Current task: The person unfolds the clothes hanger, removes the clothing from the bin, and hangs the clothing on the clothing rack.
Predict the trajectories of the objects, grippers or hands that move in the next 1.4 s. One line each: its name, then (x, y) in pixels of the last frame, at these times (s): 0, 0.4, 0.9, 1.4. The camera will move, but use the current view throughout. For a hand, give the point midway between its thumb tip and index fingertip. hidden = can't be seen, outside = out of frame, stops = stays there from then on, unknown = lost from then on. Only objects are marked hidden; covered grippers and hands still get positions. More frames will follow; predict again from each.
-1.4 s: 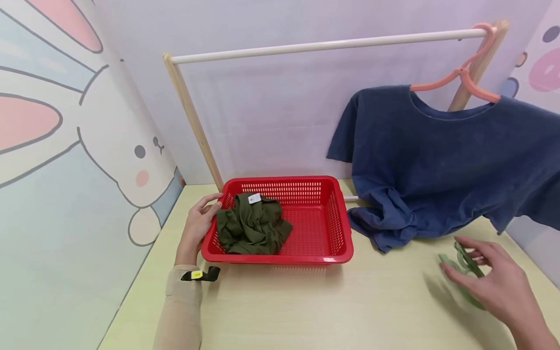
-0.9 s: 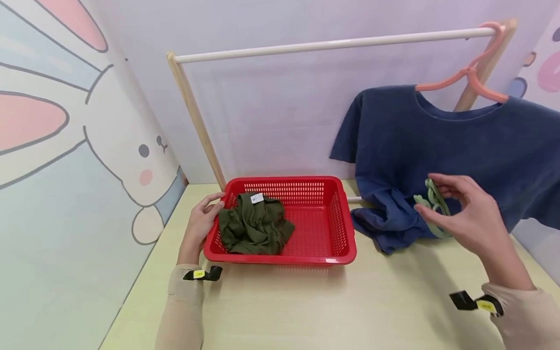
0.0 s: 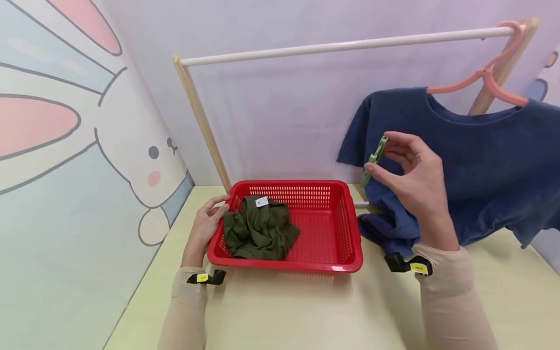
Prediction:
green folding hanger: (375, 160) (370, 164) (370, 165) (361, 168)
left hand: (227, 202) (227, 203) (224, 199) (245, 176)
right hand: (381, 151) (376, 155) (374, 157) (365, 160)

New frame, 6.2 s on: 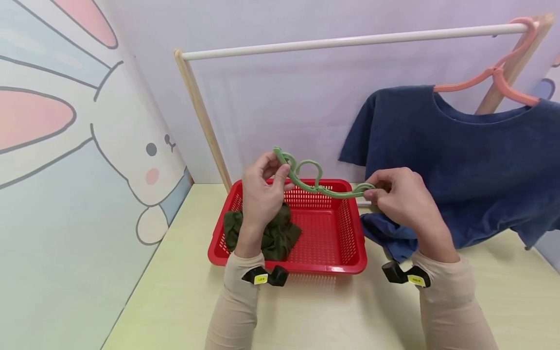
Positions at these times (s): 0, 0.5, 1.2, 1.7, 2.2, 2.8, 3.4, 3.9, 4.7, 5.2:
green folding hanger: (318, 189) (320, 185) (330, 169) (330, 162) (331, 166) (326, 167) (324, 164) (322, 164) (297, 155) (296, 156)
left hand: (290, 162) (290, 161) (289, 182) (294, 186) (299, 191) (302, 189) (299, 188) (295, 185) (272, 178) (271, 177)
right hand: (369, 195) (371, 187) (382, 177) (379, 181) (379, 189) (372, 182) (371, 176) (380, 168) (392, 181) (386, 191)

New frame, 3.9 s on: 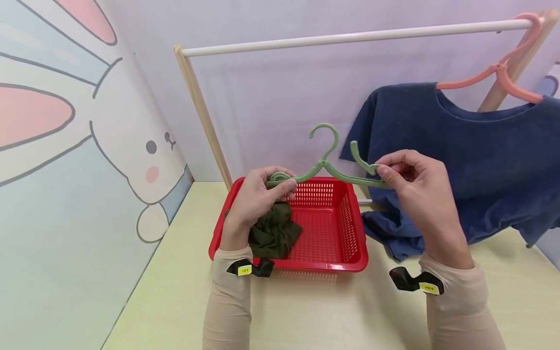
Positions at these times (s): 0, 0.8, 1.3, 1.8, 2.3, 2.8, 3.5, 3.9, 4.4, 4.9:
green folding hanger: (323, 162) (298, 154) (297, 154) (307, 156) (318, 158) (320, 154) (337, 146) (346, 140) (350, 138) (343, 139)
left hand: (296, 184) (273, 176) (272, 175) (282, 177) (290, 178) (286, 172) (262, 160) (263, 166) (271, 178) (275, 182)
right hand: (381, 166) (394, 179) (387, 189) (384, 191) (394, 191) (398, 188) (414, 181) (422, 178) (428, 176) (421, 174)

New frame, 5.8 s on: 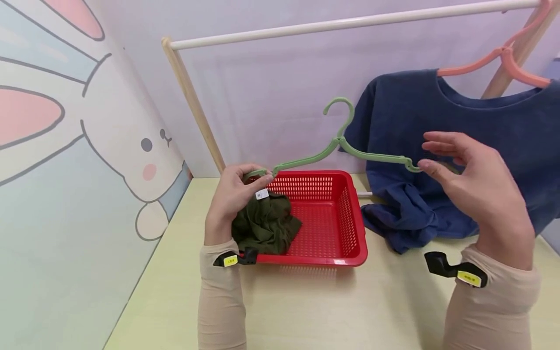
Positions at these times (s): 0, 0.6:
green folding hanger: (339, 141) (365, 161)
left hand: (272, 178) (289, 186)
right hand: (427, 145) (373, 164)

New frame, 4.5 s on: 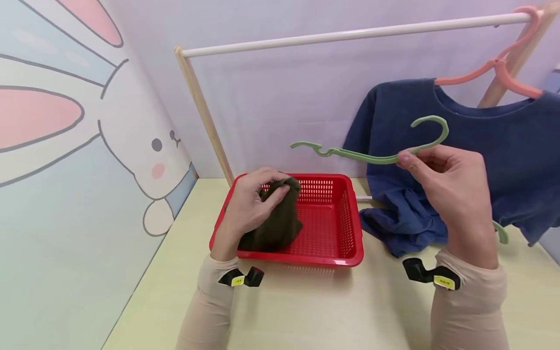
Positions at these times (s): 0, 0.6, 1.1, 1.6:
green folding hanger: (402, 157) (395, 155) (379, 145) (319, 135)
left hand: (289, 187) (267, 180) stops
right hand: (406, 157) (399, 156) (381, 146) (317, 135)

